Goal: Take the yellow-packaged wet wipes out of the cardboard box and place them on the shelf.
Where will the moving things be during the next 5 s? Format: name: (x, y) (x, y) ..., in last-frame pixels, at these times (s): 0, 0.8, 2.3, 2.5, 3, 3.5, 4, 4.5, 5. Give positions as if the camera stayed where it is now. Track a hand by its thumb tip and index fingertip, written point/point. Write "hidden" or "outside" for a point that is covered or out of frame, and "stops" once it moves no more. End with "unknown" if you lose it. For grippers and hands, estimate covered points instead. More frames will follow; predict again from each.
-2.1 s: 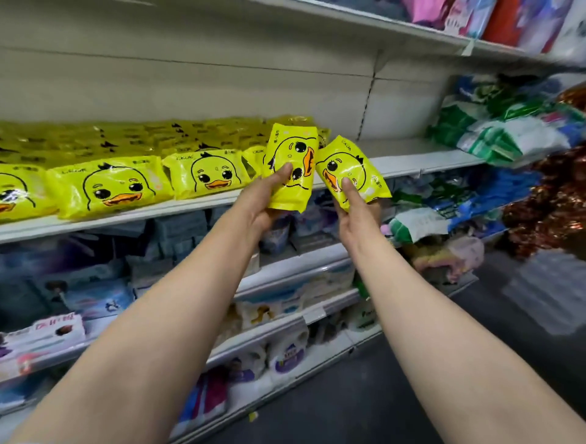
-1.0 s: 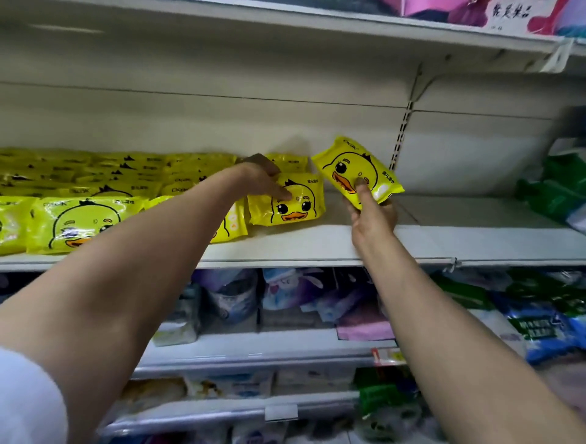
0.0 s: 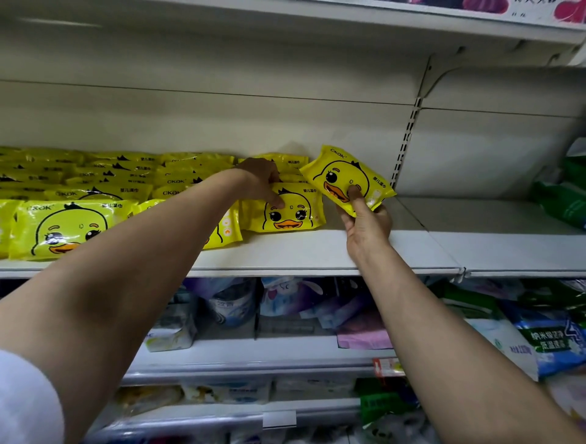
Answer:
yellow duck wet wipes pack: (287, 208) (277, 216) hidden hidden hidden hidden hidden hidden hidden
yellow duck wet wipes pack: (346, 180) (310, 193) (273, 230) (273, 230) (273, 230) hidden hidden hidden hidden
left hand: (284, 206)/(275, 181) (315, 194)/(307, 161) (289, 199)/(270, 164) (246, 186)/(223, 169) outside outside outside outside outside
right hand: (346, 188)/(356, 190) (325, 189)/(326, 191) (325, 179)/(335, 185) (283, 174)/(294, 177) outside outside outside outside outside

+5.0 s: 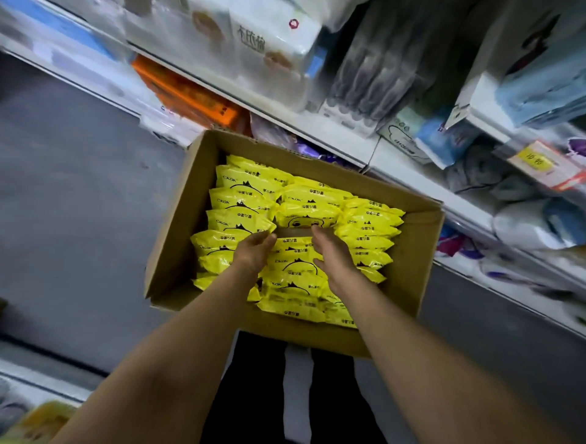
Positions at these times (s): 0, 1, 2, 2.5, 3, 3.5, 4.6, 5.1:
yellow duck wet wipes pack: (293, 244) (296, 244) (277, 237) (314, 227) (313, 230) (318, 235) outside outside
yellow duck wet wipes pack: (218, 241) (218, 241) (218, 241) (242, 239) (245, 247) (248, 246) (501, 379) outside
left hand: (276, 235)/(268, 234) (283, 250)/(276, 242) (217, 220)/(231, 230) (224, 222)/(205, 215) (241, 243)/(223, 232) (239, 239)/(225, 244) outside/(523, 409) outside
right hand: (311, 226)/(312, 232) (316, 223)/(308, 229) (286, 235)/(303, 231) (312, 233)/(341, 239) (310, 237)/(338, 245) (316, 244)/(343, 252) outside outside

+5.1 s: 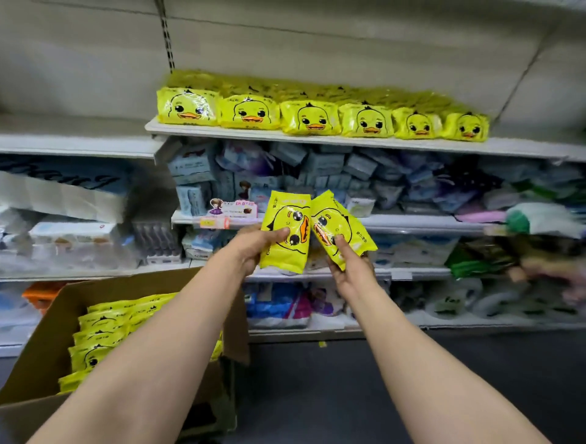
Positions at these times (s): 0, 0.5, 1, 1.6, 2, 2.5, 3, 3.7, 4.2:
yellow duck wet wipes pack: (340, 228) (425, 172) (522, 138) outside outside (576, 91) (538, 98) (535, 100) (533, 101)
yellow duck wet wipes pack: (287, 232) (369, 170) (447, 146) (533, 121) (547, 104) (516, 97) (491, 106) (484, 109) (486, 110)
left hand: (290, 236)/(290, 231) (369, 177)/(367, 173) (444, 152)/(443, 143) (526, 127)/(524, 122) (544, 108)/(529, 106) (515, 100)/(509, 92) (490, 107)/(482, 98) (482, 110)/(478, 94) (482, 107)/(481, 92)
right hand: (334, 238)/(342, 236) (419, 180)/(428, 185) (512, 145)/(523, 158) (580, 115)/outside outside (572, 101)/(575, 101) (546, 106)/(547, 105) (544, 108)/(542, 110) (544, 108)/(541, 111)

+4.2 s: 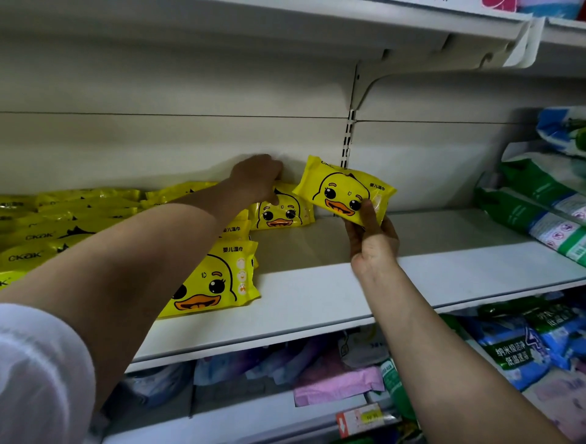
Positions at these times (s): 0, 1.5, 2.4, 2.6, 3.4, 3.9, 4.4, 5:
yellow duck wet wipes pack: (344, 191) (289, 215) (294, 224) (294, 224) (294, 224) hidden hidden hidden
left hand: (278, 201)/(275, 177) (287, 212)/(276, 189) (301, 167)/(279, 159) (296, 182)/(281, 180) outside unknown
right hand: (361, 203)/(362, 205) (334, 205)/(327, 208) (332, 180)/(329, 183) (331, 191)/(328, 198) outside unknown

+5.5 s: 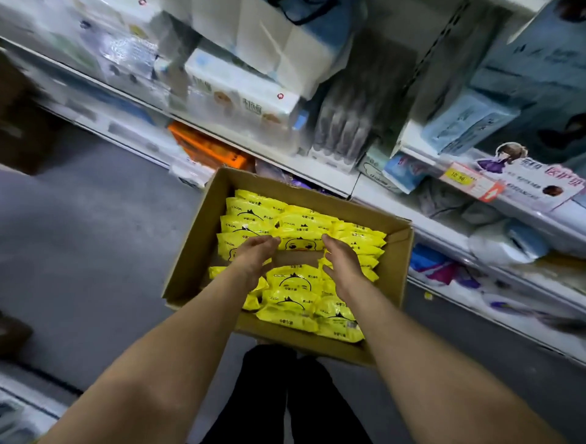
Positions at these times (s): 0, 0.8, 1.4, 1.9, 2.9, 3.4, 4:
yellow duck wet wipes pack: (300, 240) (300, 240) (298, 237) (302, 234) (319, 239) (348, 233) (427, 270)
yellow duck wet wipes pack: (235, 245) (235, 245) (235, 245) (248, 247) (255, 246) (266, 235) (332, 281)
left hand: (280, 240)/(275, 240) (291, 230)/(288, 227) (283, 223)/(279, 229) (238, 229)/(226, 240) (251, 238)/(238, 247) (255, 241)/(240, 235) (328, 305)/(340, 300)
right hand: (322, 236)/(323, 239) (317, 228)/(319, 228) (315, 233)/(319, 232) (308, 230)/(328, 241) (323, 236)/(346, 248) (358, 241)/(379, 252) (447, 307)/(454, 307)

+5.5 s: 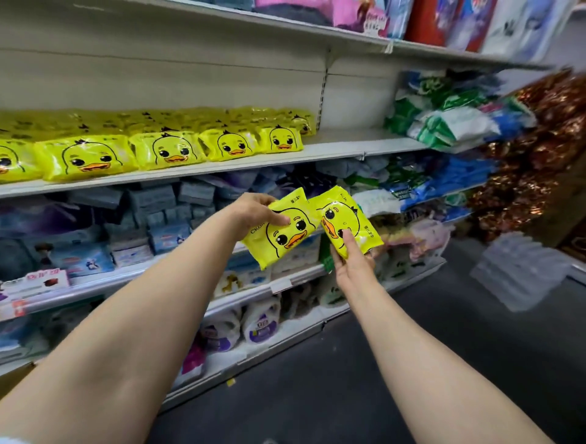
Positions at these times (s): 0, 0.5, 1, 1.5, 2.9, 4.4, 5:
yellow duck wet wipes pack: (345, 221) (372, 148) (370, 127) (362, 107) (347, 109) (320, 120) (315, 125)
yellow duck wet wipes pack: (280, 228) (327, 152) (337, 146) (332, 131) (305, 127) (298, 124) hidden
left hand: (290, 224)/(286, 210) (342, 145)/(328, 145) (344, 142)/(333, 140) (341, 125)/(327, 123) (312, 125)/(305, 117) (323, 119)/(317, 111) (317, 125)/(311, 116)
right hand: (343, 231)/(352, 238) (372, 153)/(373, 165) (368, 134)/(372, 139) (360, 117)/(365, 113) (353, 116)/(354, 115) (333, 118)/(331, 119) (336, 113)/(328, 120)

